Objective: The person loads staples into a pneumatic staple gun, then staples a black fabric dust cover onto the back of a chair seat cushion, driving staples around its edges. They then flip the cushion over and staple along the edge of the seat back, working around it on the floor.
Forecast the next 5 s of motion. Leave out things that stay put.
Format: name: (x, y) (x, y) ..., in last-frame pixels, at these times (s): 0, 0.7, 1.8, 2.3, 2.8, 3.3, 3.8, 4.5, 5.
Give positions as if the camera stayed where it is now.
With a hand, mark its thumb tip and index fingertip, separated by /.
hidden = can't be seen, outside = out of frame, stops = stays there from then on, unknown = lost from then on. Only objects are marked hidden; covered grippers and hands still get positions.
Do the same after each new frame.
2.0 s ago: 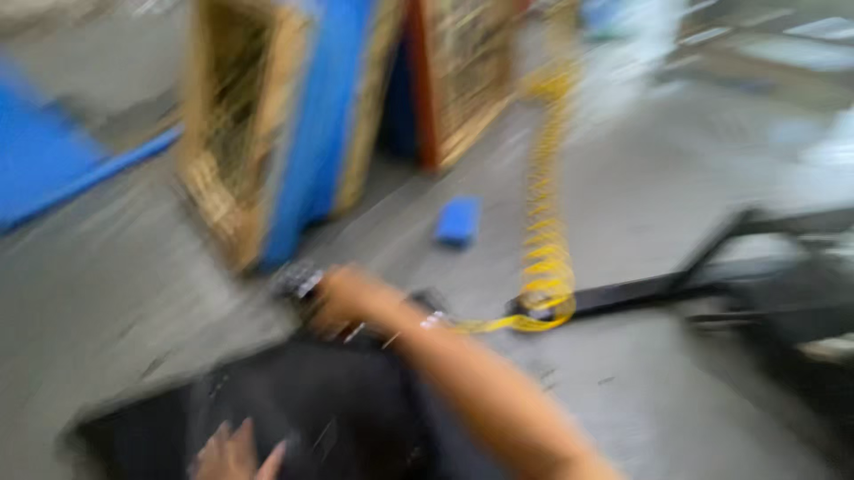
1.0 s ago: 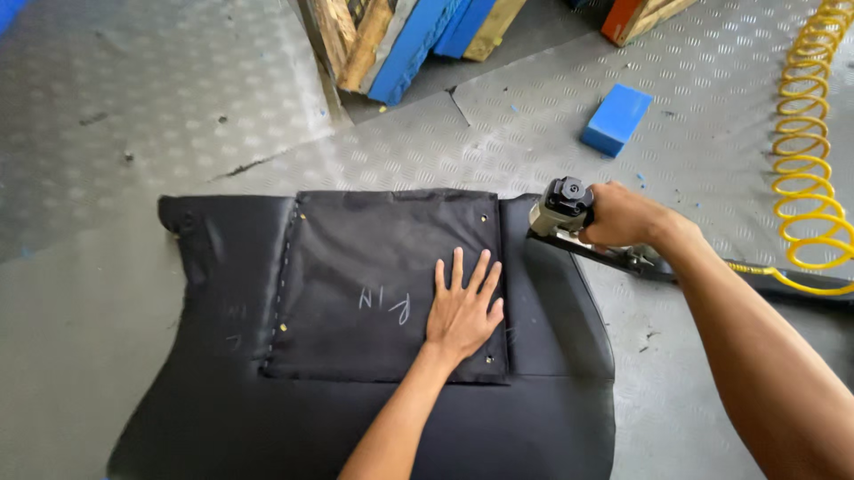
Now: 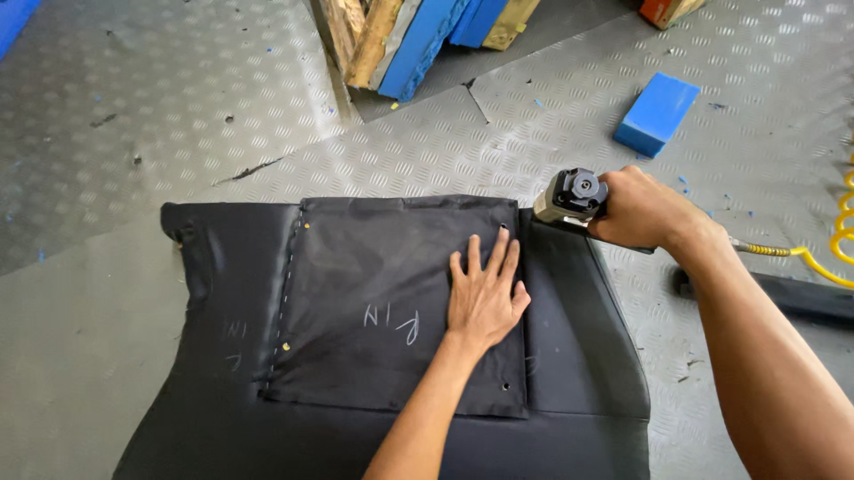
pneumatic staple gun: (582, 205) (547, 208) (564, 209) (556, 225) (556, 227) (560, 251) (550, 258) (555, 287) (547, 290)
left hand: (522, 286)/(512, 240) (515, 291)/(507, 249) (510, 293)/(502, 259) (511, 294)/(503, 264) (510, 295)/(502, 263) (507, 328)/(500, 296) (505, 335)/(498, 303) (524, 417)/(510, 370) (510, 416)/(506, 381)
right hand: (595, 222)/(601, 210) (560, 221)/(565, 208) (571, 229)/(587, 212) (560, 247)/(569, 228) (562, 248)/(568, 228) (565, 275)/(559, 250) (556, 281)/(562, 258) (568, 310)/(562, 290) (559, 312)/(571, 295)

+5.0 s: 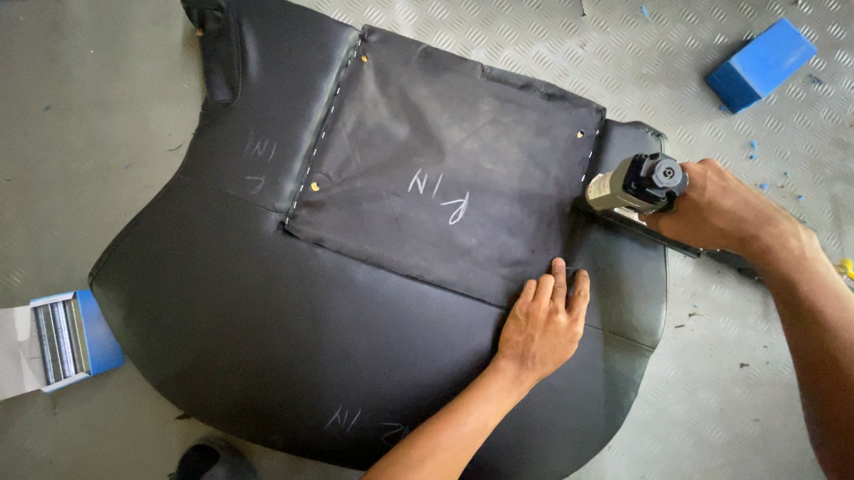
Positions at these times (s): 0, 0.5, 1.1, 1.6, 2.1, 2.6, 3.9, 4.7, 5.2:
pneumatic staple gun: (643, 192) (646, 199) (645, 242) (638, 244) (638, 252) (620, 279) (615, 305) (605, 324) (635, 313)
left hand: (569, 303)/(576, 269) (572, 319)/(578, 293) (566, 328)/(572, 304) (564, 331)/(571, 307) (566, 347)/(568, 316) (560, 352)/(563, 320) (559, 374)/(558, 337) (545, 389)/(542, 353) (514, 365)/(496, 314)
right hand: (650, 216)/(666, 204) (650, 224)/(663, 207) (646, 266)/(652, 248) (639, 268)/(641, 249) (647, 282)/(658, 266) (632, 309)/(649, 300) (621, 335)/(635, 325) (614, 350)/(624, 339) (654, 337)/(624, 293)

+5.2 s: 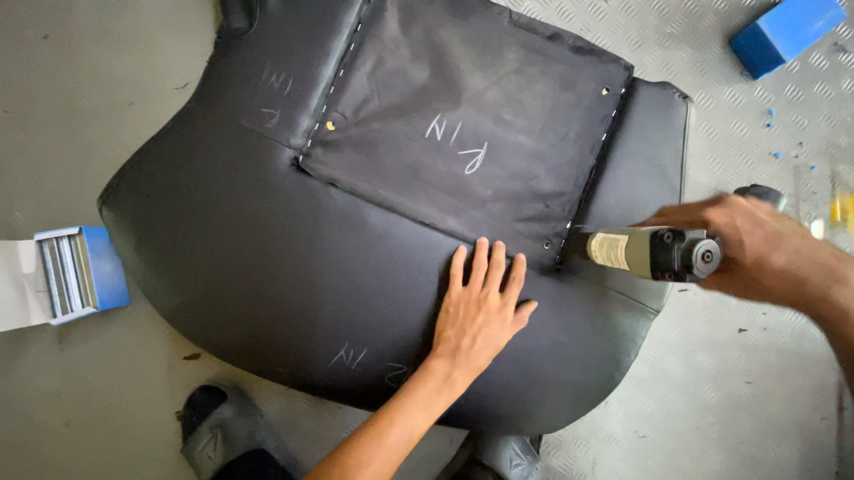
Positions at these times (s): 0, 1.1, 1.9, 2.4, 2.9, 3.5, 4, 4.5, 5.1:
pneumatic staple gun: (657, 253) (609, 248) (597, 236) (571, 226) (567, 227) (554, 211) (532, 211) (527, 208) (491, 189)
left hand: (533, 302)/(518, 252) (525, 303)/(510, 254) (504, 298)/(485, 248) (503, 294)/(480, 245) (500, 289)/(477, 243) (473, 270)/(456, 232) (473, 266)/(453, 231) (467, 261)/(444, 226) (440, 237)/(419, 209)
right hand: (675, 276)/(647, 234) (617, 249)/(568, 243) (611, 224)/(554, 228) (579, 216)/(533, 226) (563, 220)/(522, 226) (564, 201)/(510, 210) (540, 202)/(489, 210) (537, 200)/(495, 208) (495, 180)/(454, 189)

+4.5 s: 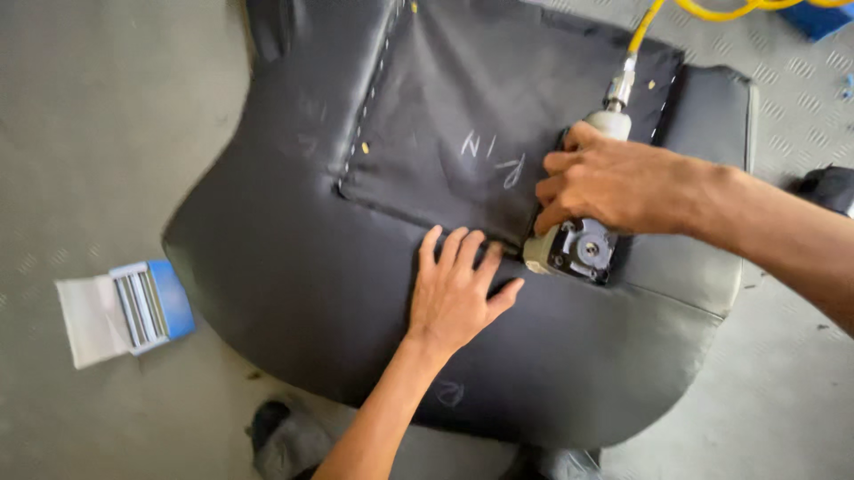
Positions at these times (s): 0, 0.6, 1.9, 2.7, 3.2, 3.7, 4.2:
pneumatic staple gun: (578, 224) (539, 208) (492, 195) (464, 180) (453, 184) (441, 168) (408, 169)
left hand: (517, 281)/(491, 246) (487, 258)/(464, 231) (444, 242)/(424, 216) (419, 223)/(401, 204) (411, 223)/(397, 206) (375, 208)/(368, 192) (363, 203)/(353, 189)
right hand: (588, 216)/(543, 225) (543, 199)/(499, 210) (495, 186)/(457, 198) (472, 180)/(449, 185) (461, 181)/(439, 187) (456, 165)/(427, 172) (414, 160)/(402, 169)

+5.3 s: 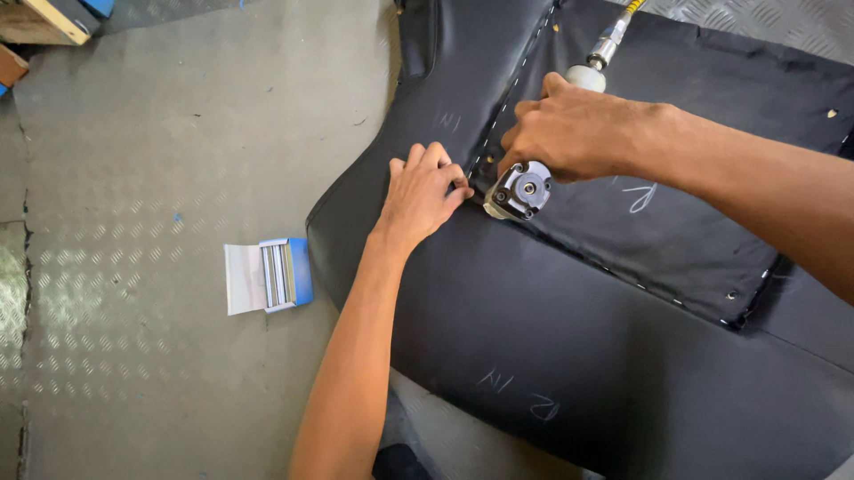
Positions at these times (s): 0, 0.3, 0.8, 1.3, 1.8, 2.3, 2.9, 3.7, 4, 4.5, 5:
pneumatic staple gun: (527, 176) (525, 178) (519, 168) (504, 173) (497, 155) (493, 158) (490, 164) (489, 160) (484, 163) (523, 132) outside
left hand: (468, 194)/(460, 192) (468, 195)/(457, 191) (467, 188)/(443, 174) (462, 187)/(440, 175) (440, 179)/(433, 165) (437, 180)/(432, 168) (433, 180)/(428, 170) (433, 181)/(426, 171) (432, 179)/(427, 170) (436, 179)/(429, 168) (528, 187)/(518, 153)
right hand: (538, 177)/(516, 182) (540, 181)/(512, 184) (536, 168)/(507, 173) (523, 171)/(496, 176) (520, 160)/(478, 155) (511, 160)/(476, 157) (518, 158)/(478, 156) (511, 162)/(486, 156) (503, 160)/(481, 161) (550, 142)/(507, 125) outside

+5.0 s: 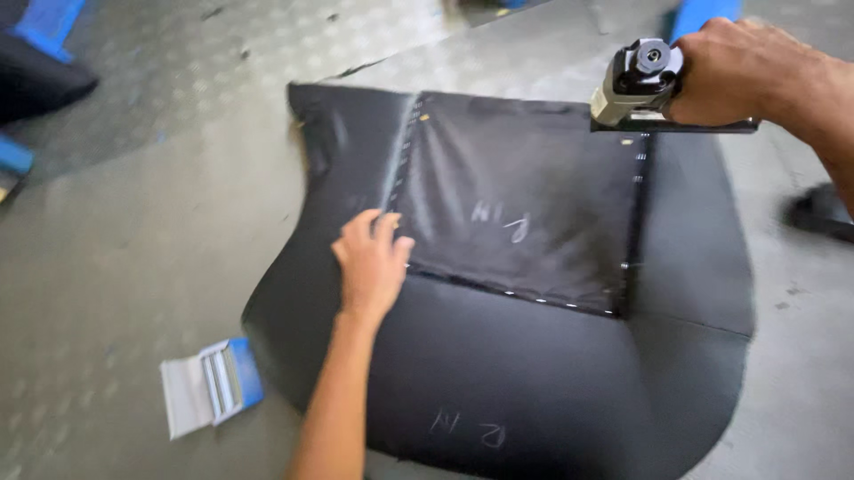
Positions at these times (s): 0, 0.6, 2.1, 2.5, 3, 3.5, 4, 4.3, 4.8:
pneumatic staple gun: (647, 91) (736, 132) outside outside outside outside outside hidden hidden
black upholstered chair cushion with dust cover: (504, 277) (504, 277) (497, 231) (498, 211) (490, 188) (430, 100) (357, 41) (292, 73) (385, 93)
left hand: (412, 240)/(398, 216) (533, 163)/(503, 119) (604, 83)/(585, 91) (614, 113)/(580, 92) (606, 113)/(570, 81) outside unknown
right hand: (679, 104)/(685, 87) (770, 150)/(774, 138) outside outside outside outside outside unknown

